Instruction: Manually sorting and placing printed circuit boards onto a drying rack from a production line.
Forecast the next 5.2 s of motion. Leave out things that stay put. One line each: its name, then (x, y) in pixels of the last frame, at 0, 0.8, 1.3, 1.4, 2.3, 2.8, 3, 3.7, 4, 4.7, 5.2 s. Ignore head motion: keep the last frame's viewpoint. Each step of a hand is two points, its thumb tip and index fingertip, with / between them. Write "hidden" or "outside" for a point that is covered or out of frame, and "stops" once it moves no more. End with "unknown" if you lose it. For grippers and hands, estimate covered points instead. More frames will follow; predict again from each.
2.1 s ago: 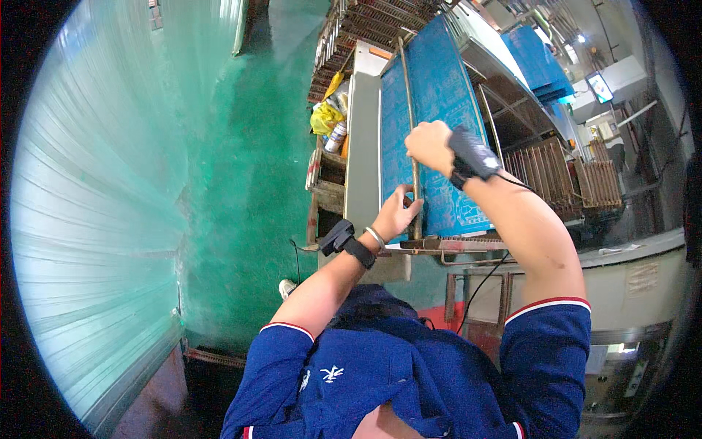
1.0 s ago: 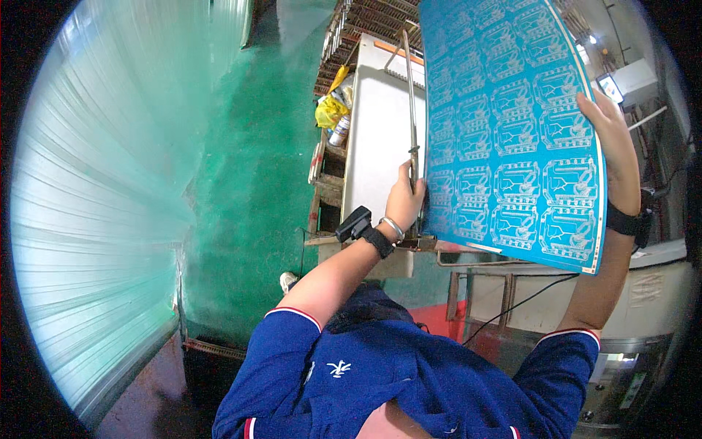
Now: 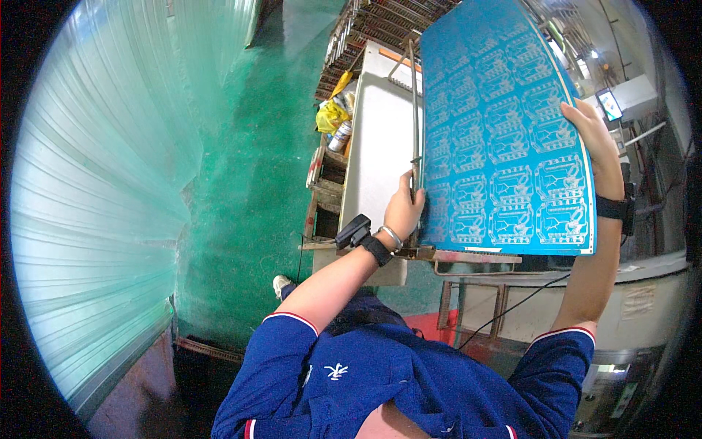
slotted metal drying rack: (418, 162) (416, 162) (420, 175) (420, 175) (527, 221) (483, 199) (480, 195) (443, 187) (438, 174) (438, 175) (429, 177)
blue circuit board: (499, 134) (499, 135) (442, 144) (442, 142) (371, 123) stops
left hand: (422, 191)/(410, 173) (421, 193)/(409, 175) (420, 193)/(408, 173) (420, 195)/(409, 174) (503, 283)/(510, 279) (505, 268)/(512, 250) (502, 266)/(510, 252) (492, 221)/(481, 206) (496, 208)/(489, 208) stops
right hand: (562, 104)/(553, 111) (560, 106)/(551, 112) (470, 123)/(473, 140) (475, 122)/(473, 140) (525, 225)/(518, 218) (491, 159)/(484, 164) (492, 164)/(485, 170) (491, 165)/(482, 170) (490, 169)/(482, 174) (495, 201)/(492, 205) (504, 210)/(505, 205)

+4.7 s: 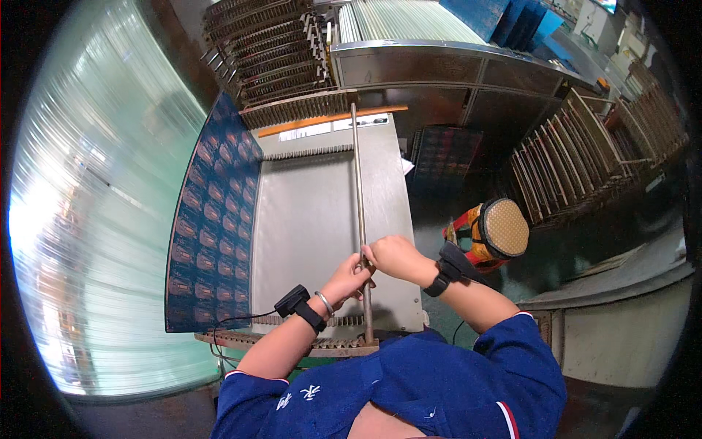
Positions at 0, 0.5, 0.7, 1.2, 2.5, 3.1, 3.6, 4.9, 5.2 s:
blue circuit board: hidden hidden hidden (510, 14) outside outside (319, 6) (172, 209) (173, 193)
left hand: (372, 272)/(373, 266) (375, 269)/(375, 266) (379, 271)/(379, 267) (359, 298)/(353, 290) (379, 142)/(381, 145) (362, 95)/(368, 99) (314, 172)/(290, 181) (197, 340)/(202, 346) (193, 341)/(205, 352)
right hand: (363, 254)/(377, 258) (377, 265)/(380, 256) (377, 262)/(383, 257) (497, 172)/(494, 170) (502, 17)/(509, 19) (499, 2)/(502, 8) outside (219, 51)/(219, 41) (209, 77)/(207, 75)

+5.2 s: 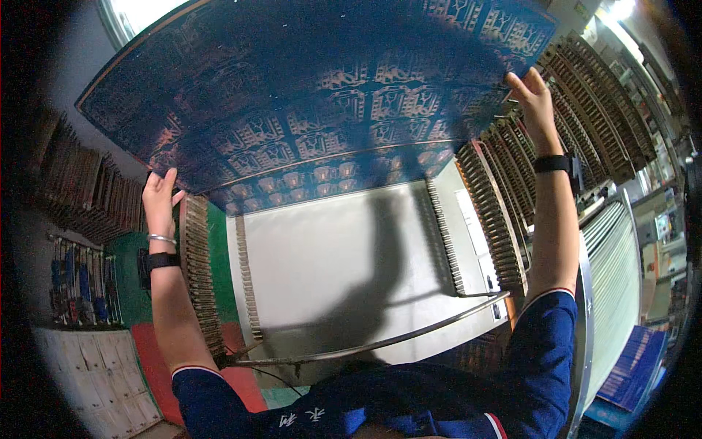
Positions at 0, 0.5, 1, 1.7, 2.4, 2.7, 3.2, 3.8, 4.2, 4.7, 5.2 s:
blue circuit board: (318, 88) (325, 94) (319, 118) (305, 126) (265, 172) (280, 162) (293, 154) (300, 153) (308, 149) (320, 149) (320, 143)
left hand: (172, 168)/(164, 186) (175, 169)/(168, 185) (192, 178)/(182, 192) (189, 185)/(186, 183) (172, 234)/(169, 224) (181, 246)/(177, 225) (181, 258)/(172, 235) (174, 264)/(163, 240) stops
right hand: (510, 76)/(512, 72) (497, 91)/(503, 96) (494, 114)/(508, 122) (472, 33)/(465, 10) (317, 122)/(292, 100) (265, 99)/(268, 97) (251, 118)/(263, 118) (225, 142)/(244, 150) (224, 132)/(235, 139) (227, 141)/(239, 141) (294, 50)/(285, 36)

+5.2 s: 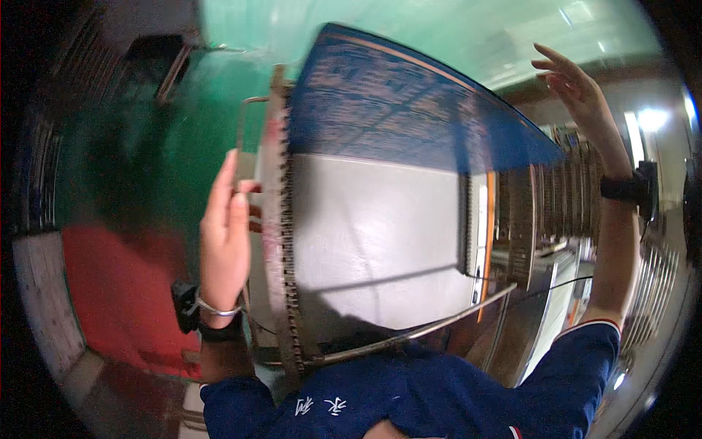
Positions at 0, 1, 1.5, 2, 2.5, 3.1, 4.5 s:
dark navy circuit board: hidden (546, 382) (550, 382) (561, 365) (443, 380) (453, 400) hidden
blue circuit board: hidden (553, 384) (553, 384) (553, 384) (553, 384) (553, 384) (545, 396)
left hand: (239, 195)/(231, 154) (525, 325)/(525, 304) (510, 335)/(512, 327) (491, 328)/(496, 322) (457, 339)/(463, 333) (406, 334)/(409, 330) (481, 336)/(478, 332)
right hand: (548, 80)/(537, 51) (528, 398)/(525, 404) (539, 399)/(532, 399) (528, 435)/(527, 434) outside (484, 431)/(489, 429) (525, 414)/(524, 418)

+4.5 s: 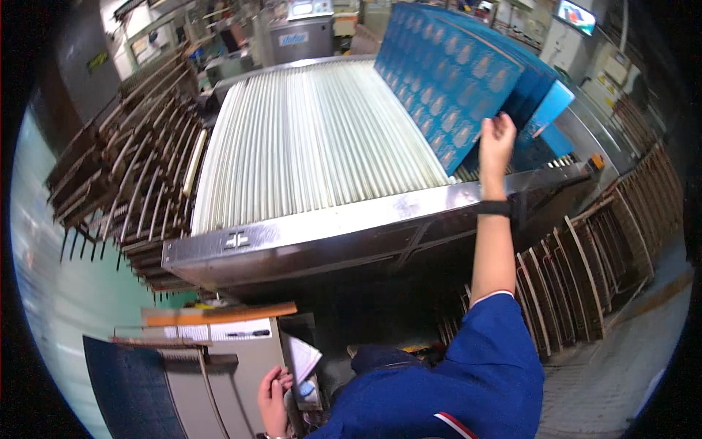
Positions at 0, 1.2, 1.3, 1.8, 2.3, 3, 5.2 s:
blue circuit board: (444, 86) (95, 210) (80, 273) hidden hidden hidden outside
blue circuit board: hidden hidden hidden hidden hidden (176, 337) (394, 18)
right hand: (489, 121)/(499, 115) (313, 55)/(304, 54) (246, 70)/(240, 72) (73, 247)/(77, 214) (61, 263)/(56, 236) (80, 327)/(81, 318) (531, 118)/(537, 91)

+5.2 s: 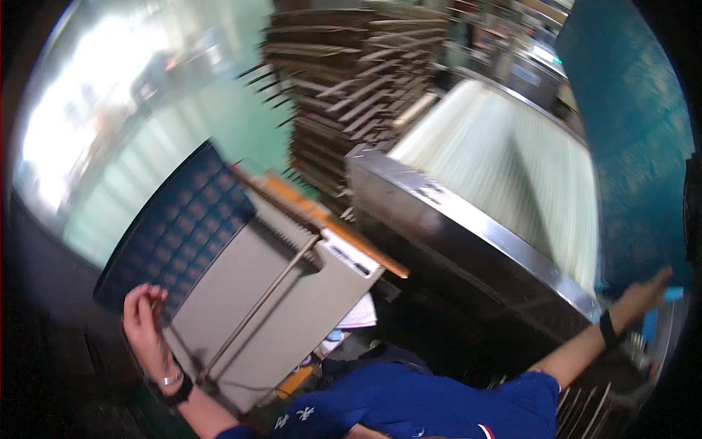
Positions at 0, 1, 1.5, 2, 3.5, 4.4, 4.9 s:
blue circuit board: (631, 143) (122, 229) (131, 228) (143, 217) (184, 235) stops
blue circuit board: hidden hidden hidden (587, 212) (587, 212) (632, 216) (648, 198)
left hand: (140, 298)/(145, 288) (109, 295)/(106, 290) (114, 307)/(114, 310) (112, 313)/(112, 318) (110, 315)/(107, 312) (181, 330)/(185, 322) (176, 352)/(182, 332)
right hand: (653, 285)/(668, 268) (319, 85)/(338, 73) (274, 74)/(283, 59) (216, 115)/(225, 111) (350, 118)/(352, 108) (640, 265)/(638, 269) (657, 268)/(649, 270)

